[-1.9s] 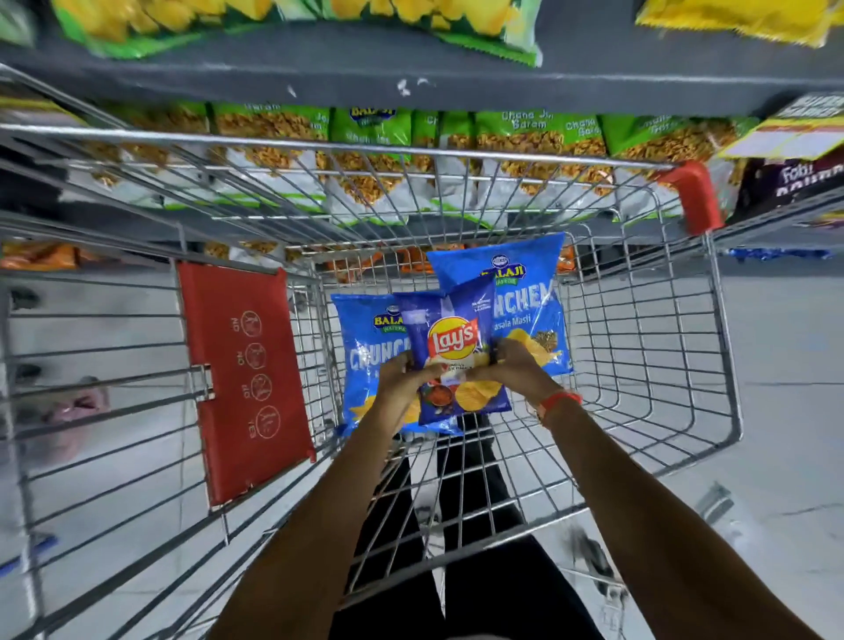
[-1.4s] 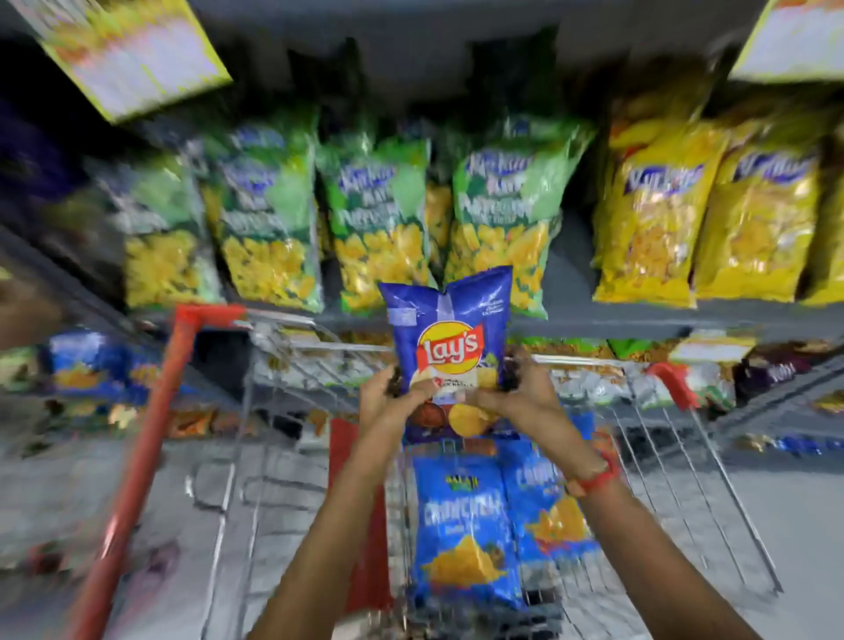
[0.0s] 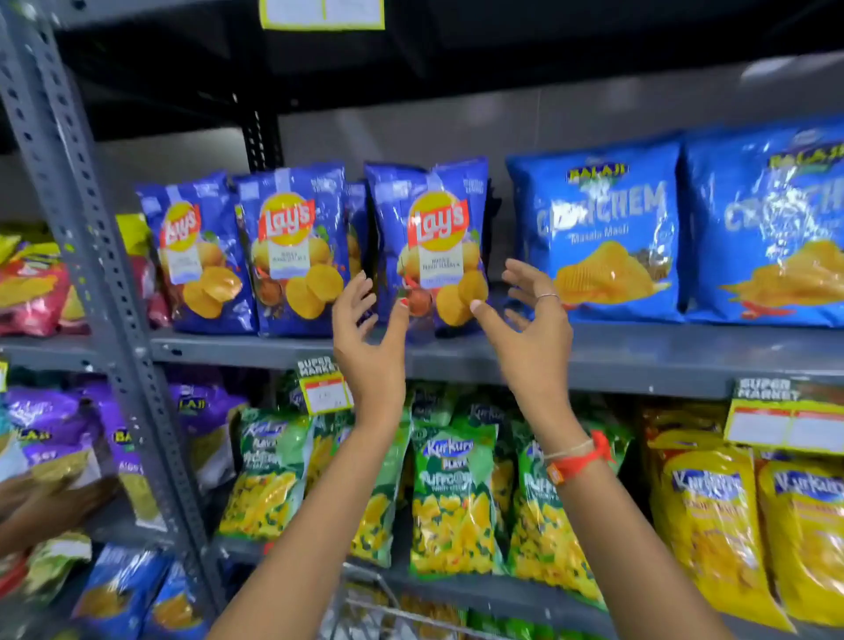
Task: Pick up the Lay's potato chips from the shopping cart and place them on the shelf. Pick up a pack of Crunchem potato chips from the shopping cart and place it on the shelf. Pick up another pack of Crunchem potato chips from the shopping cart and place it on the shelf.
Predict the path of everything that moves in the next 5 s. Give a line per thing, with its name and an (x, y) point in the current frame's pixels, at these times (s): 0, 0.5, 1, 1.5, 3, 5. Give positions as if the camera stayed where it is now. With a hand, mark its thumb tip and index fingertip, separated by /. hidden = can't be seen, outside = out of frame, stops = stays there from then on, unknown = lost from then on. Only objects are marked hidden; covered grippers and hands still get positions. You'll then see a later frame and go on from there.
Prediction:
blue Crunchem chips bag: hidden outside outside outside (671, 276) hidden
left hand: (401, 301)/(365, 273) outside outside outside (635, 333)/(585, 280) outside

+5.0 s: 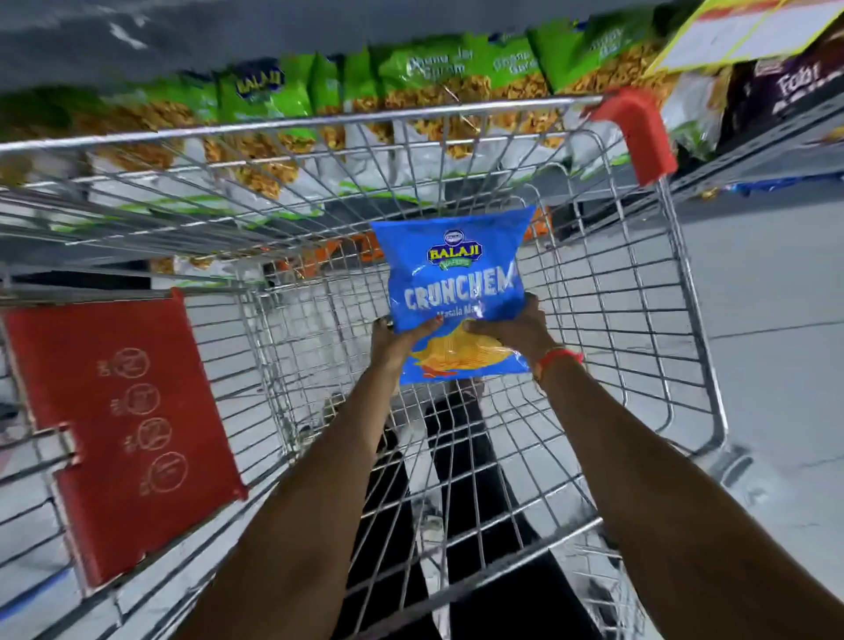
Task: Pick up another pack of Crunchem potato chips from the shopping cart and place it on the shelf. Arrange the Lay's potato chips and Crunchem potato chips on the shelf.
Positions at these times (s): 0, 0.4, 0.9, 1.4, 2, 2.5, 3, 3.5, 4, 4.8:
blue Crunchem chips bag: (456, 294) (452, 297) (440, 181) hidden hidden hidden hidden hidden hidden hidden
left hand: (441, 322)/(420, 315) (438, 323)/(428, 309) (392, 285)/(344, 207) unknown
right hand: (464, 325)/(508, 300) (462, 325)/(492, 298) (484, 312)/(585, 209) unknown

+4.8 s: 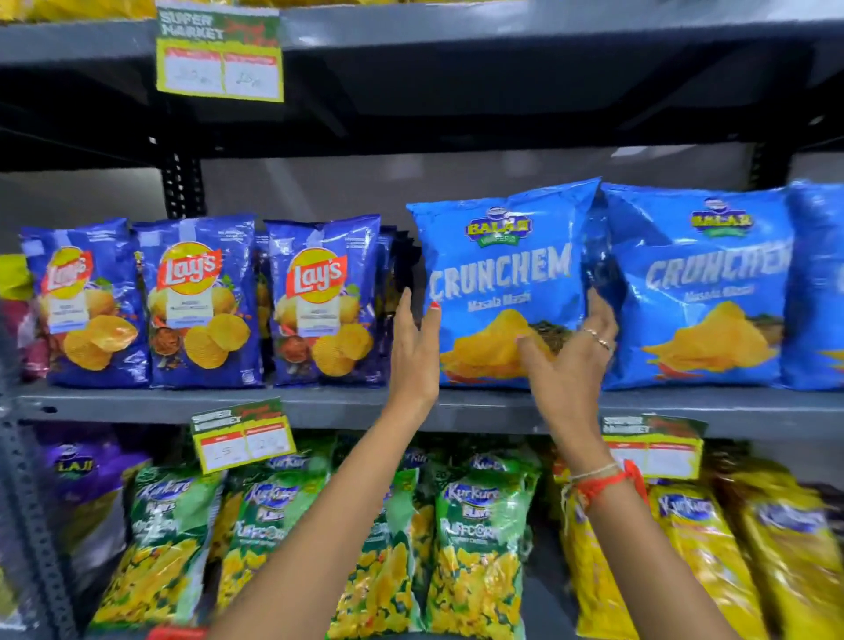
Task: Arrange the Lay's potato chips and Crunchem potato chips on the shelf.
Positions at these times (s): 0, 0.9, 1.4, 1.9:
blue Crunchem chips bag: (699, 285) (699, 285) (679, 283) (670, 288)
left hand: (436, 305)/(411, 283) (443, 313)/(411, 293) (696, 321)/(630, 282) (661, 303)/(595, 290)
right hand: (523, 334)/(588, 294) (549, 334)/(605, 286) (739, 325)/(804, 301) (731, 357)/(783, 314)

